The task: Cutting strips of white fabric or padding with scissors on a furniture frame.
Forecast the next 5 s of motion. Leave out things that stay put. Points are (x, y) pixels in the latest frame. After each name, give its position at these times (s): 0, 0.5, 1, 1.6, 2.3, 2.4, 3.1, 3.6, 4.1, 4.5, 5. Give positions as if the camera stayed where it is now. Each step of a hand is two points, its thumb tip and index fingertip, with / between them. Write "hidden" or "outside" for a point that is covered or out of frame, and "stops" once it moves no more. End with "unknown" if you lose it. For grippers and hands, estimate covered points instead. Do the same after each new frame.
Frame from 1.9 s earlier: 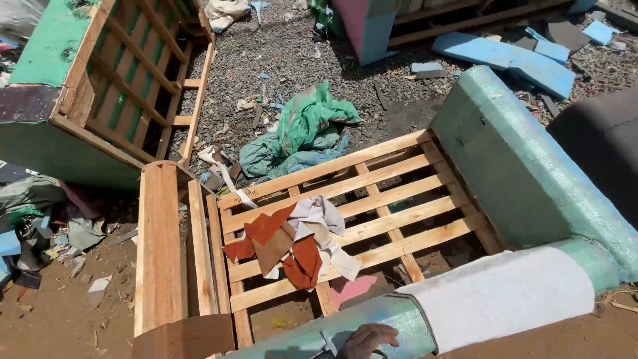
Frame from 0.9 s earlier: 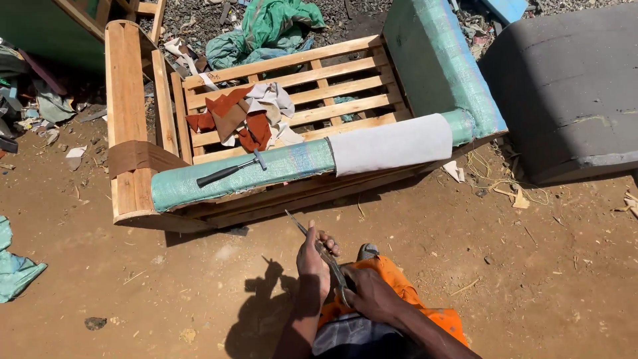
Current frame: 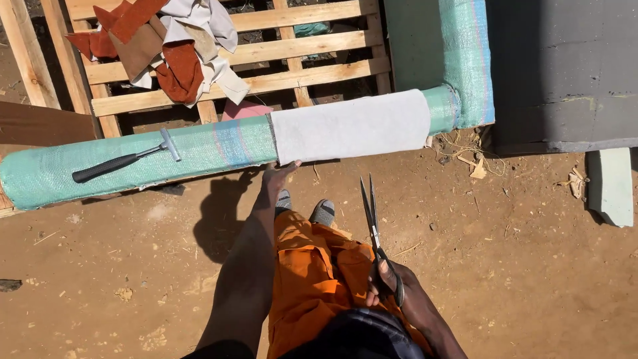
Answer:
large black-handled scissors: (376, 239) (347, 230) (324, 227) (319, 215) (319, 205) (317, 197) (309, 181) (303, 175) (300, 166) (297, 165) (302, 159)
left hand: (268, 149)/(311, 153) (308, 184)/(280, 179) (302, 181)/(298, 191) (298, 181)/(293, 189) (309, 176)/(306, 184) (310, 177)/(306, 185) (309, 186)/(298, 186) (303, 190)/(300, 189) (300, 195)/(296, 196) (293, 195)/(276, 189) (293, 196)/(301, 207)
right hand: (382, 261)/(371, 286) (348, 239)/(350, 269) (325, 233)/(327, 261) (317, 214)/(314, 244) (314, 210)/(321, 235) (314, 202)/(317, 231) (309, 184)/(312, 217) (303, 172)/(306, 210) (302, 165)/(305, 202) (297, 166)/(302, 200) (300, 154)/(306, 190)

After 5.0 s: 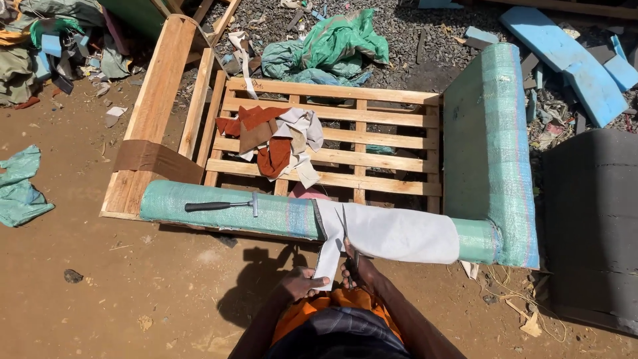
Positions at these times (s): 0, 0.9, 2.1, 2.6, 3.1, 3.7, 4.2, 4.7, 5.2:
large black-handled scissors: (347, 241) (339, 232) (344, 253) (338, 247) (330, 239) (325, 234) (324, 223) (320, 216) (320, 217)
white fabric sheet: (392, 232) (392, 232) (395, 246) (389, 245) (380, 245) (382, 237) (383, 236) (384, 234) (376, 235)
white fabric strip: (328, 257) (322, 251) (331, 250) (326, 246) (317, 246) (314, 244) (313, 235) (309, 224) (300, 223)
left hand: (329, 271)/(333, 283) (311, 278)/(311, 275) (335, 225)/(331, 232) (332, 220)/(315, 220) (325, 224)/(310, 225) (322, 220)/(310, 220) (321, 220)/(308, 216) (307, 209)/(319, 213) (301, 196)/(300, 204)
right hand: (346, 237)/(342, 269) (344, 227)/(337, 263) (360, 256)/(343, 253) unknown

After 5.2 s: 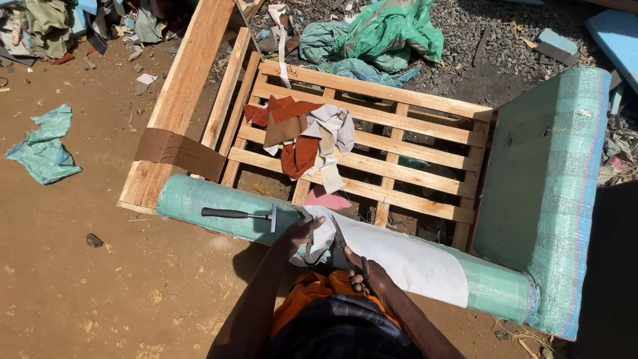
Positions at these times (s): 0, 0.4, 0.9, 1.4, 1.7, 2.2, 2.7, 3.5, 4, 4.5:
large black-handled scissors: (343, 247) (346, 247) (338, 235) (336, 223) (332, 216) (324, 212) (342, 197) (425, 332) outside outside
white fabric sheet: (396, 259) (396, 255) (393, 256) (396, 257) (396, 256) (395, 256) (404, 259) (404, 259) (402, 271) (395, 282)
white fabric strip: (319, 239) (325, 235) (321, 234) (317, 229) (311, 225) (302, 229) (302, 235) (295, 231) stops
left hand: (325, 219)/(322, 221) (326, 208)/(315, 206) (324, 212)/(316, 223) (324, 211)/(320, 215) (319, 209)/(313, 209) (310, 222)/(302, 235) (304, 234)/(296, 233) (344, 288)/(322, 267) (367, 303)/(347, 291) (353, 317)/(336, 295)
right hand: (346, 248)/(341, 255) (361, 240)/(353, 283) (346, 245)/(338, 275) (345, 220)/(329, 253) (342, 212)/(325, 243) (330, 209)/(326, 236) (345, 202)/(339, 224) (424, 338)/outside outside outside

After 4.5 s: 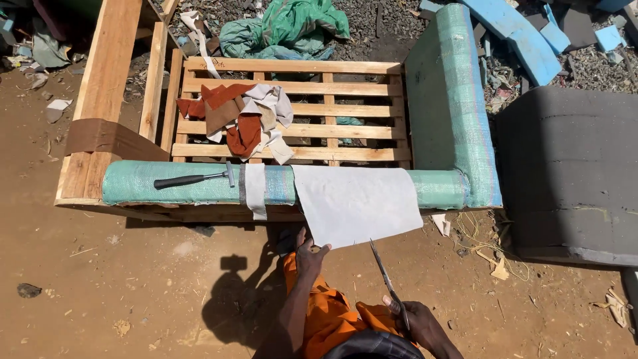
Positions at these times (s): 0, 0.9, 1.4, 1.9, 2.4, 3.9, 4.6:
large black-handled scissors: (388, 283) (355, 284) (341, 262) (344, 267) (342, 256) (326, 219) (323, 209)
white fabric sheet: (358, 203) (350, 205) (353, 204) (354, 201) (351, 200) (339, 186) (339, 177)
left hand: (330, 241)/(311, 234) (322, 240)/(302, 236) (325, 241)/(315, 245) (335, 243)/(316, 238) (332, 249)/(321, 246) (315, 255)/(314, 254) (309, 261)/(305, 259)
right hand: (384, 295)/(399, 321) (358, 287)/(360, 324) (348, 270)/(334, 284) (342, 270)/(347, 299) (336, 265)/(350, 289) (322, 224)/(337, 244) (320, 218)/(329, 237)

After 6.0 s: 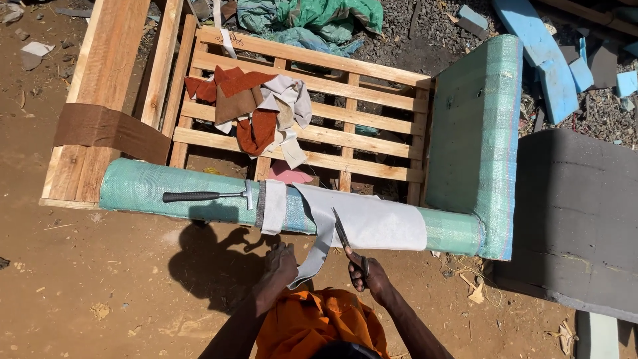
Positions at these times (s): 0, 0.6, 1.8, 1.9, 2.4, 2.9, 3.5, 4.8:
large black-handled scissors: (345, 242) (348, 245) (334, 229) (336, 229) (328, 221) (330, 222) (318, 208) (333, 162)
white fabric sheet: (369, 220) (375, 220) (368, 224) (367, 223) (366, 225) (370, 223) (374, 221) (382, 213)
white fabric strip: (318, 251) (326, 224) (316, 226) (314, 225) (304, 219) (306, 206) (306, 199) (286, 212)
left hand: (296, 247)/(288, 238) (325, 212)/(302, 214) (327, 225)/(302, 221) (324, 225)/(299, 220) (313, 231)/(293, 216) (308, 194)/(294, 197) (297, 189)/(289, 190) (279, 213)/(272, 214)
right hand: (345, 247)/(352, 270) (352, 246)/(358, 268) (332, 228)/(343, 253) (331, 232)/(344, 253) (324, 225)/(337, 246) (334, 222)/(341, 249) (327, 201)/(316, 233) (337, 157)/(332, 181)

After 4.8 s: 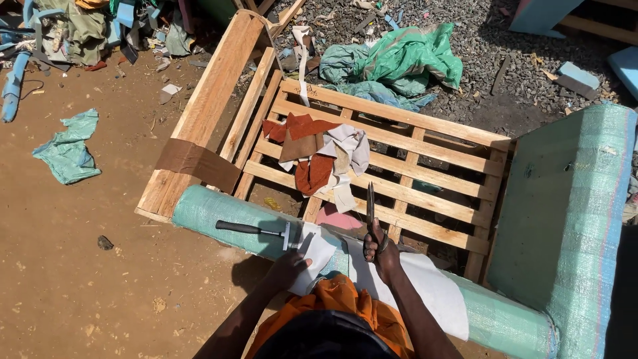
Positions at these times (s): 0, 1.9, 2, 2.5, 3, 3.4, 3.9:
large black-handled scissors: (371, 219) outside outside outside outside outside outside
white fabric sheet: (414, 285) (386, 321) (390, 324) (484, 301) (427, 329) stops
white fabric strip: (314, 259) (313, 275) stops
left hand: (312, 257)/(308, 256) (357, 332)/(345, 338) (355, 326)/(346, 336) (413, 254)/(403, 245) (382, 353)/(366, 332) (381, 354)/(357, 330) outside/(365, 340)
right hand: (375, 215)/(367, 238) (421, 356)/(407, 344) (427, 349)/(422, 354) (558, 339)/outside outside outside outside

